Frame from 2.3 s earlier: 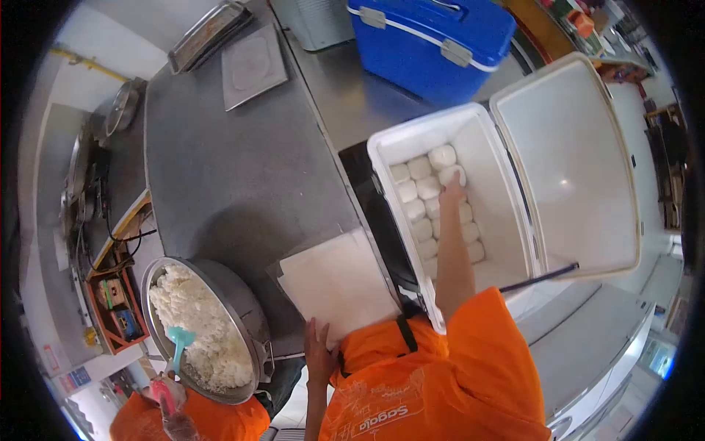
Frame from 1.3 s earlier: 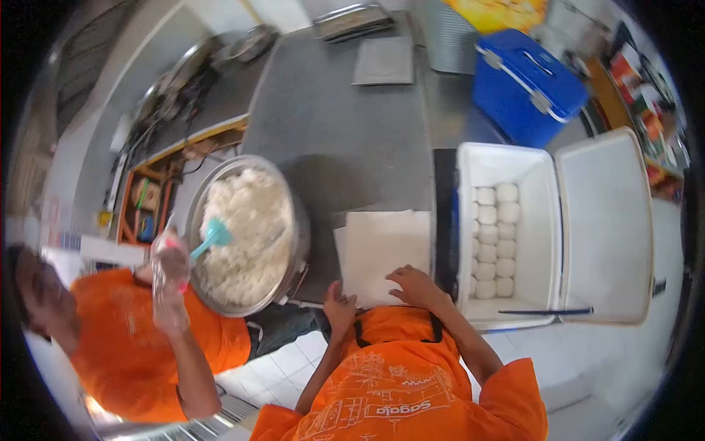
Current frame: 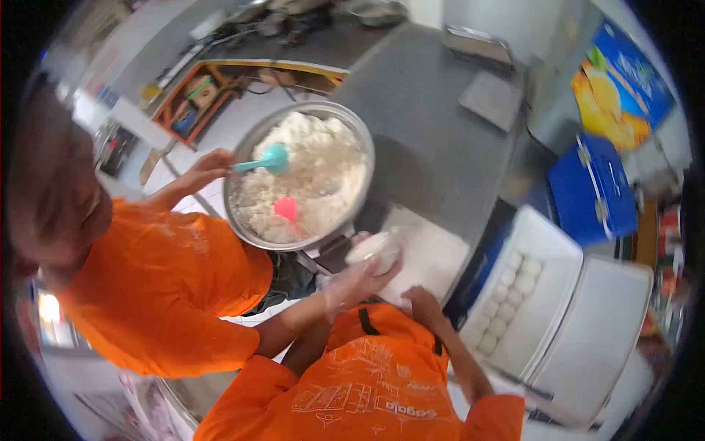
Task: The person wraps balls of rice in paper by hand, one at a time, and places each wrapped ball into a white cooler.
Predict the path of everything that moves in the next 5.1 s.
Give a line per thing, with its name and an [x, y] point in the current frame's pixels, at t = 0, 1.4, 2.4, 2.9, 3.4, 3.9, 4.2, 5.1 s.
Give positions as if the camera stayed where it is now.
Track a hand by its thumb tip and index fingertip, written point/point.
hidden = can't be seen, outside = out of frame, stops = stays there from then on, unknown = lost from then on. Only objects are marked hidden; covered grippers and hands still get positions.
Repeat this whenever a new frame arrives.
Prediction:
white wrapping paper sheet: [424, 256] [412, 262] [412, 258] [417, 255] [415, 253] [409, 258] [409, 264] [405, 265]
left hand: [377, 256]/[386, 251] [383, 291]/[387, 284] [383, 252]/[382, 247] [403, 289]/[409, 269] [406, 289]/[410, 268] [400, 287]/[403, 268] [400, 281]/[407, 265] [390, 266]/[396, 253]
right hand: [405, 306]/[404, 298] [416, 298]/[416, 297] [438, 267]/[440, 266] [451, 256]/[465, 244] [419, 242]/[420, 222] [406, 273]/[404, 266] [404, 281]/[409, 268] [423, 279]/[426, 265]

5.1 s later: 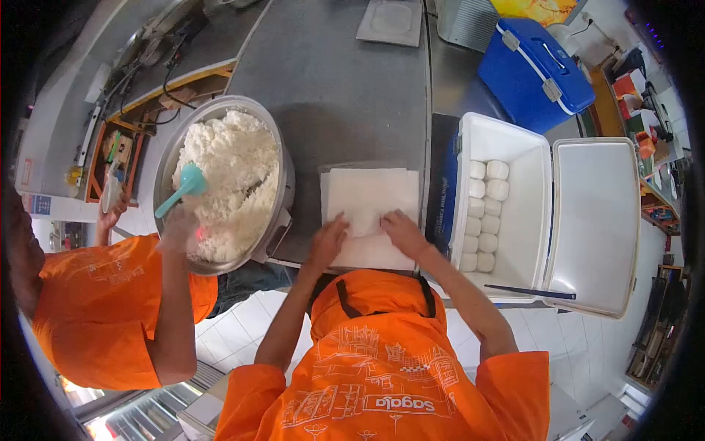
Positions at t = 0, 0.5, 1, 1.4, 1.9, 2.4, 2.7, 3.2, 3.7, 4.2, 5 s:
white rice ball: [363, 223] [360, 224] [365, 217] [379, 214] [386, 223] [496, 203] [495, 213] stops
white wrapping paper sheet: [363, 223] [359, 224] [366, 217] [382, 213] [389, 222] [495, 205] [494, 214] [495, 211] hidden hidden hidden
left hand: [346, 231]/[346, 215] [350, 223]/[351, 212] [346, 221]/[350, 209] [357, 224]/[353, 213] [399, 224]/[389, 212] [358, 264]/[362, 239] [356, 264]/[361, 254] [353, 262]/[359, 254] [362, 251]/[362, 247] [358, 255]/[358, 252] [365, 252]/[360, 252]
right hand: [387, 230]/[383, 214] [376, 217]/[373, 211] [377, 212]/[376, 208] [368, 223]/[377, 200] [380, 236]/[391, 201] [484, 209]/[489, 197] [486, 213]/[497, 208] [491, 214]/[494, 214] [500, 209]/[505, 205] [506, 209]/[503, 211] [429, 231]/[432, 214]

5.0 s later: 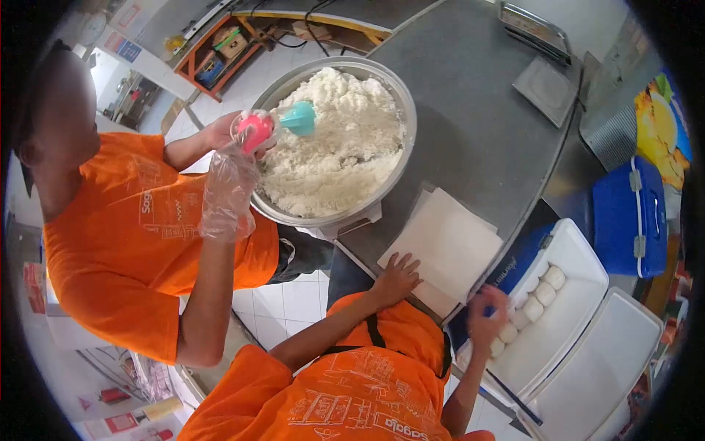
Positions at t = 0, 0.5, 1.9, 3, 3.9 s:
left hand: [418, 282]/[413, 279] [401, 278]/[403, 272] [399, 277]/[410, 262] [441, 265]/[455, 262] [431, 279]/[439, 257]
right hand: [484, 302]/[495, 291] [443, 290]/[442, 287] [288, 371]/[273, 351] [455, 291]/[456, 291] [482, 230]/[486, 222]

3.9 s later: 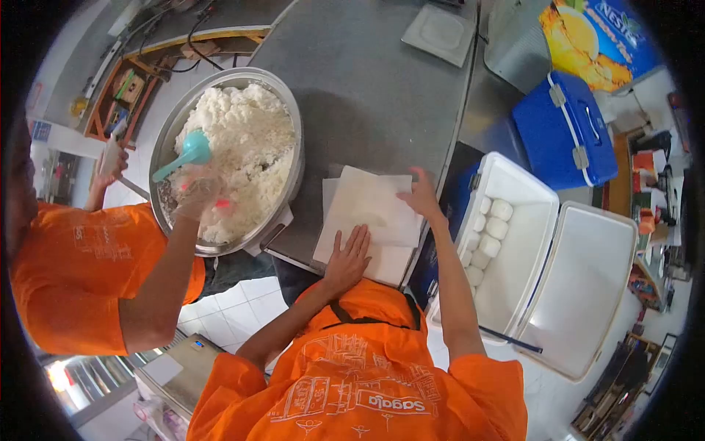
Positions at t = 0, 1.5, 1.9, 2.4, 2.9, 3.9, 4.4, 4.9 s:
white rice ball: [369, 223] [366, 233] [365, 226] [357, 241] [377, 243] [478, 263] stops
white wrapping paper sheet: [372, 209] [367, 232] [365, 224] [355, 240] [375, 241] [477, 262] [479, 259] hidden
left hand: [368, 257]/[368, 233] [350, 241]/[351, 227] [346, 233]/[348, 220] [351, 242]/[354, 228] [363, 235]/[368, 219] [353, 274]/[350, 244] [334, 273]/[345, 255] [339, 274]/[344, 264]
right hand: [405, 192]/[407, 183] [384, 242]/[381, 231] [385, 229]/[382, 217] [378, 243]/[376, 236] [375, 245]/[373, 230] [485, 262]/[482, 263] [481, 261]/[476, 263] [489, 245]/[488, 241]

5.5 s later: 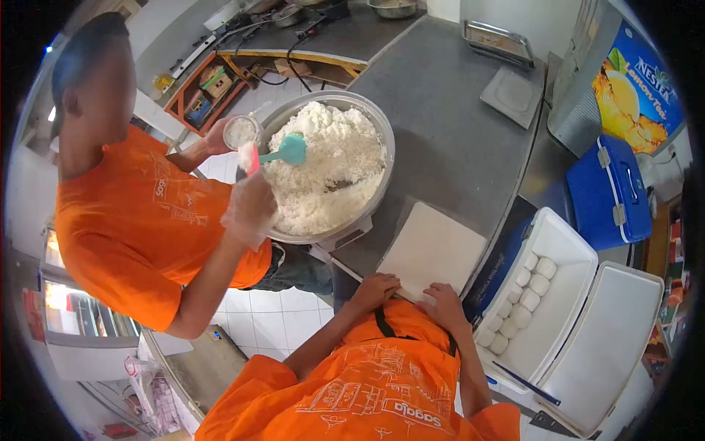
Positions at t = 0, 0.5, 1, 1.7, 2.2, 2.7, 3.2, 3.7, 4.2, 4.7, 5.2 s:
left hand: [397, 289]/[397, 285] [398, 285]/[396, 283] [398, 288]/[395, 286] [399, 287]/[395, 286] [408, 284]/[404, 284] [428, 266]/[443, 259] [405, 261]/[404, 250] [416, 287]/[425, 267] [420, 286]/[431, 265] [440, 251]/[449, 232] [424, 230]/[425, 225]
right hand: [422, 302]/[428, 295] [425, 297]/[427, 294] [425, 293]/[427, 290] [429, 290]/[431, 288] [427, 300]/[428, 296] [433, 293]/[432, 293] [458, 276]/[457, 274] [472, 265]/[481, 261] [458, 243]/[460, 234] [474, 251]/[473, 248] [475, 257]/[480, 253]

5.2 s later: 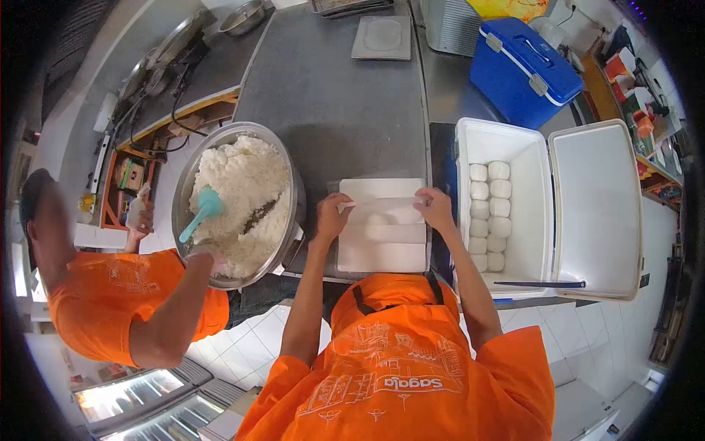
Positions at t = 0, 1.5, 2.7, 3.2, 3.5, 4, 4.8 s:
white rice ball: [380, 226] [374, 235] [376, 230] [376, 237] [380, 235] [394, 225] [402, 228]
white wrapping paper sheet: [381, 217] [376, 229] [376, 230] [376, 237] [380, 235] [393, 226] [400, 228]
left hand: [355, 206]/[354, 201] [380, 257]/[381, 242] [360, 239]/[359, 224] [366, 233]/[364, 220] [365, 229]/[356, 210] [379, 221]/[375, 207] [406, 233]/[402, 217]
right hand: [417, 203]/[420, 197] [380, 239]/[375, 230] [402, 233]/[394, 227] [389, 231]/[387, 226] [395, 227]/[393, 223] [380, 228]/[384, 215] [404, 233]/[400, 205]

